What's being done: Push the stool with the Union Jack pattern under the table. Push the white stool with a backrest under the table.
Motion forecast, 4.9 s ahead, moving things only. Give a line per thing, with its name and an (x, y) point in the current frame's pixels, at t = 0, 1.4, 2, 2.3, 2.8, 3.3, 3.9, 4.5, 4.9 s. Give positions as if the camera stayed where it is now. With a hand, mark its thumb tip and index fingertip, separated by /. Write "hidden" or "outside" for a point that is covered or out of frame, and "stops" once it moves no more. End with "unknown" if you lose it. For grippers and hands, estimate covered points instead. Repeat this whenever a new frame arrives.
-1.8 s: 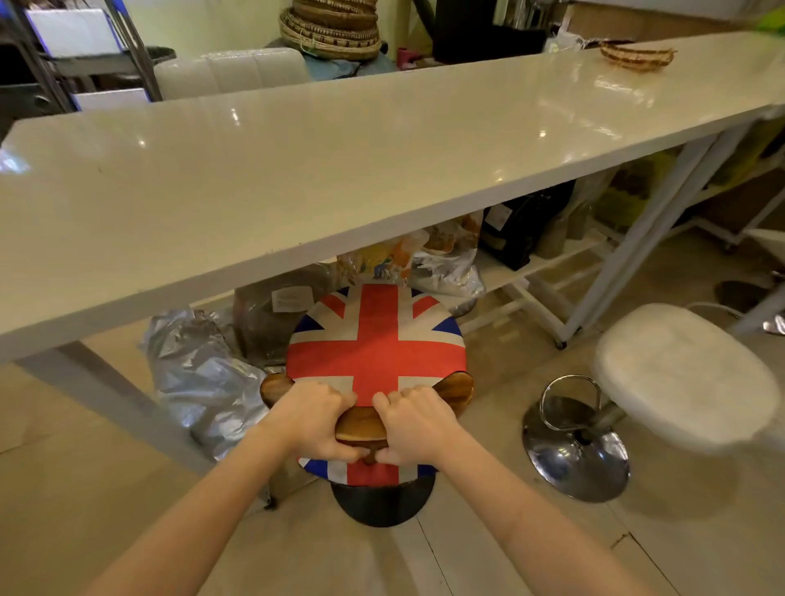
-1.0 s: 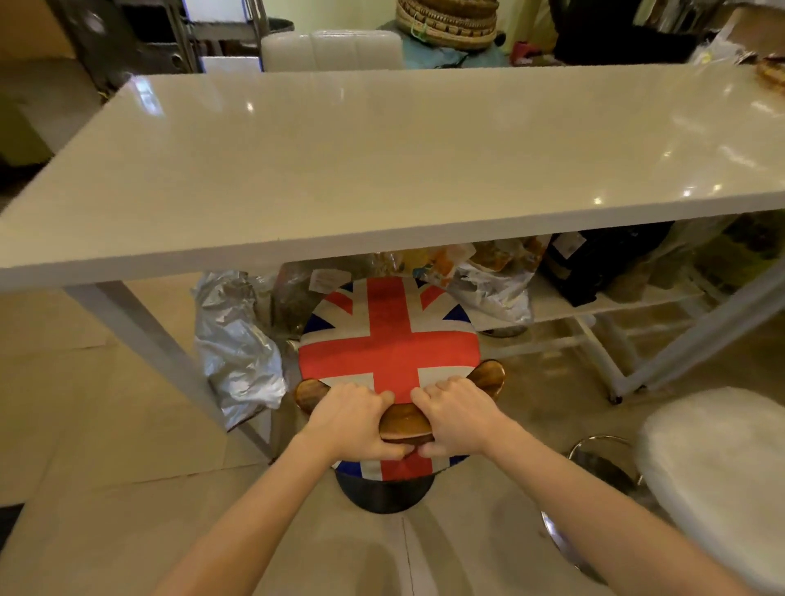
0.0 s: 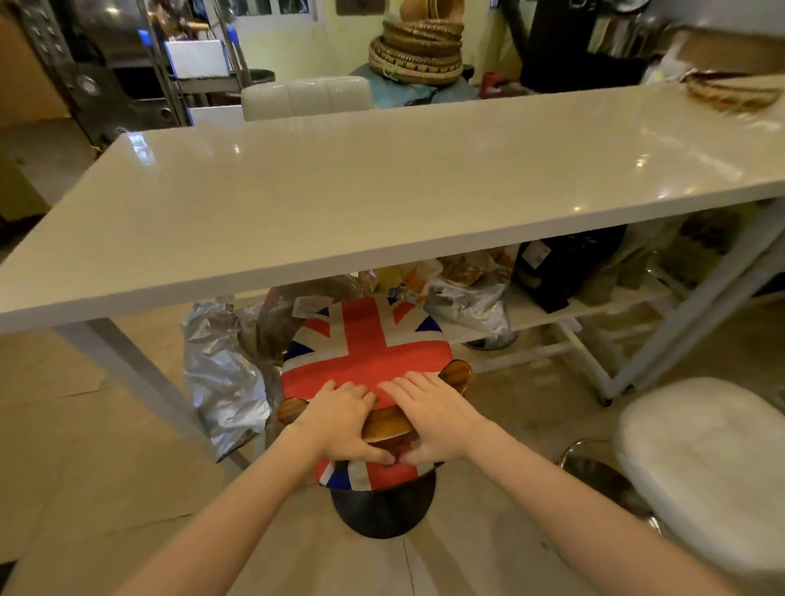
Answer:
Union Jack stool with wooden backrest: (367, 369) hidden (399, 370) stops
white padded stool with backrest: (714, 465) outside (768, 483) (766, 480) (748, 465) (706, 425) (655, 387) (626, 365) (622, 365)
left hand: (398, 452)/(377, 397) outside outside outside outside outside outside outside/(769, 378) (784, 427)/(749, 382)
right hand: (395, 454)/(380, 381) outside outside outside outside outside outside outside outside

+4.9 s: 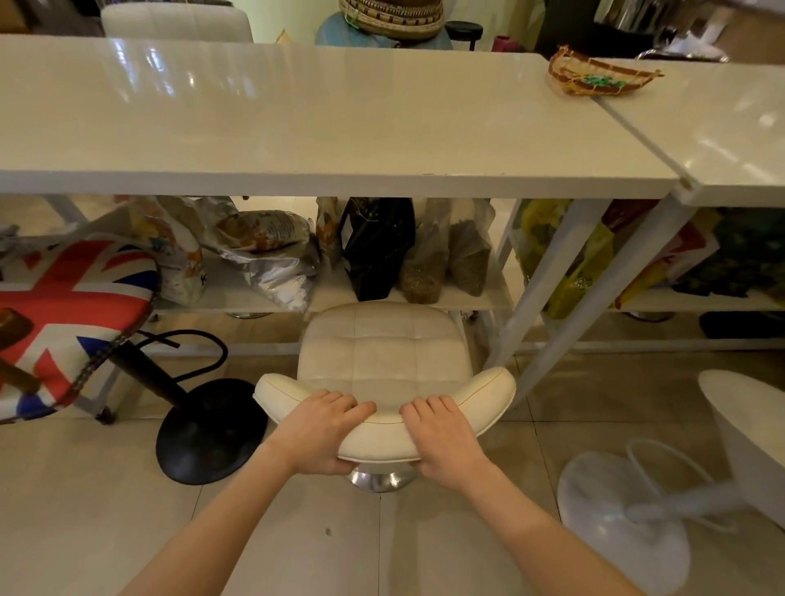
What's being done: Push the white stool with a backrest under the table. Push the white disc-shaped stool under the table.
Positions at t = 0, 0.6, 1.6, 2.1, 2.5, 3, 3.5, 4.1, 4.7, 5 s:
white padded stool with backrest: (384, 371) (388, 365) (439, 368) stops
white disc-shaped stool: (752, 436) (752, 436) (752, 436) (750, 470) (732, 474) (724, 469) (705, 434) (683, 388) (680, 377) (674, 378)
left hand: (358, 469)/(371, 413) (392, 461)/(382, 410) outside outside outside outside outside outside outside outside
right hand: (422, 487)/(411, 434) (432, 489)/(426, 390) outside outside outside outside outside outside outside outside

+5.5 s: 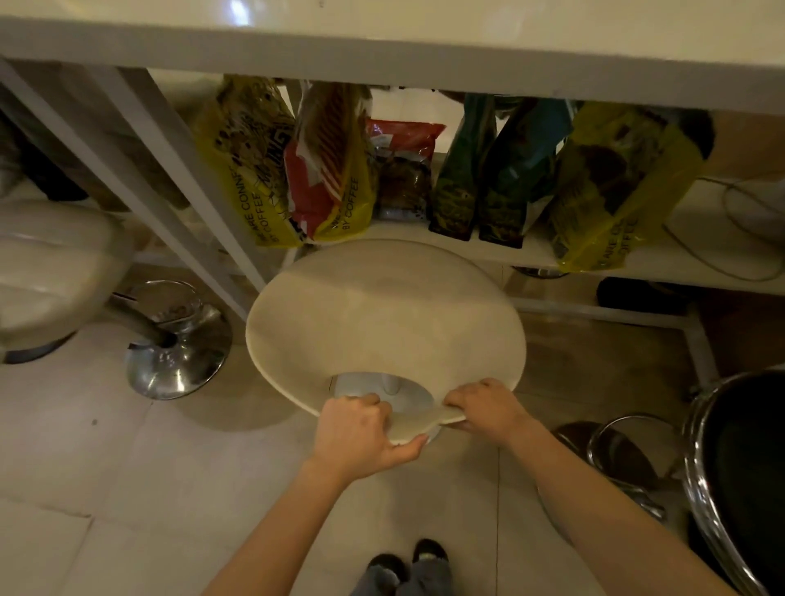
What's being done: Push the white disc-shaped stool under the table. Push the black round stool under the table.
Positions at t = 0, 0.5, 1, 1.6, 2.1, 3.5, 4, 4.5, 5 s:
white disc-shaped stool: (385, 332) (771, 453) stops
black round stool with chrome frame: (746, 479) (746, 479) (746, 479) (746, 479) (783, 491) (717, 418) (683, 349) (677, 330) (677, 330)
left hand: (423, 433)/(376, 441) (458, 461)/(435, 392) outside unknown
right hand: (442, 418)/(448, 406) (525, 441)/(519, 385) outside unknown

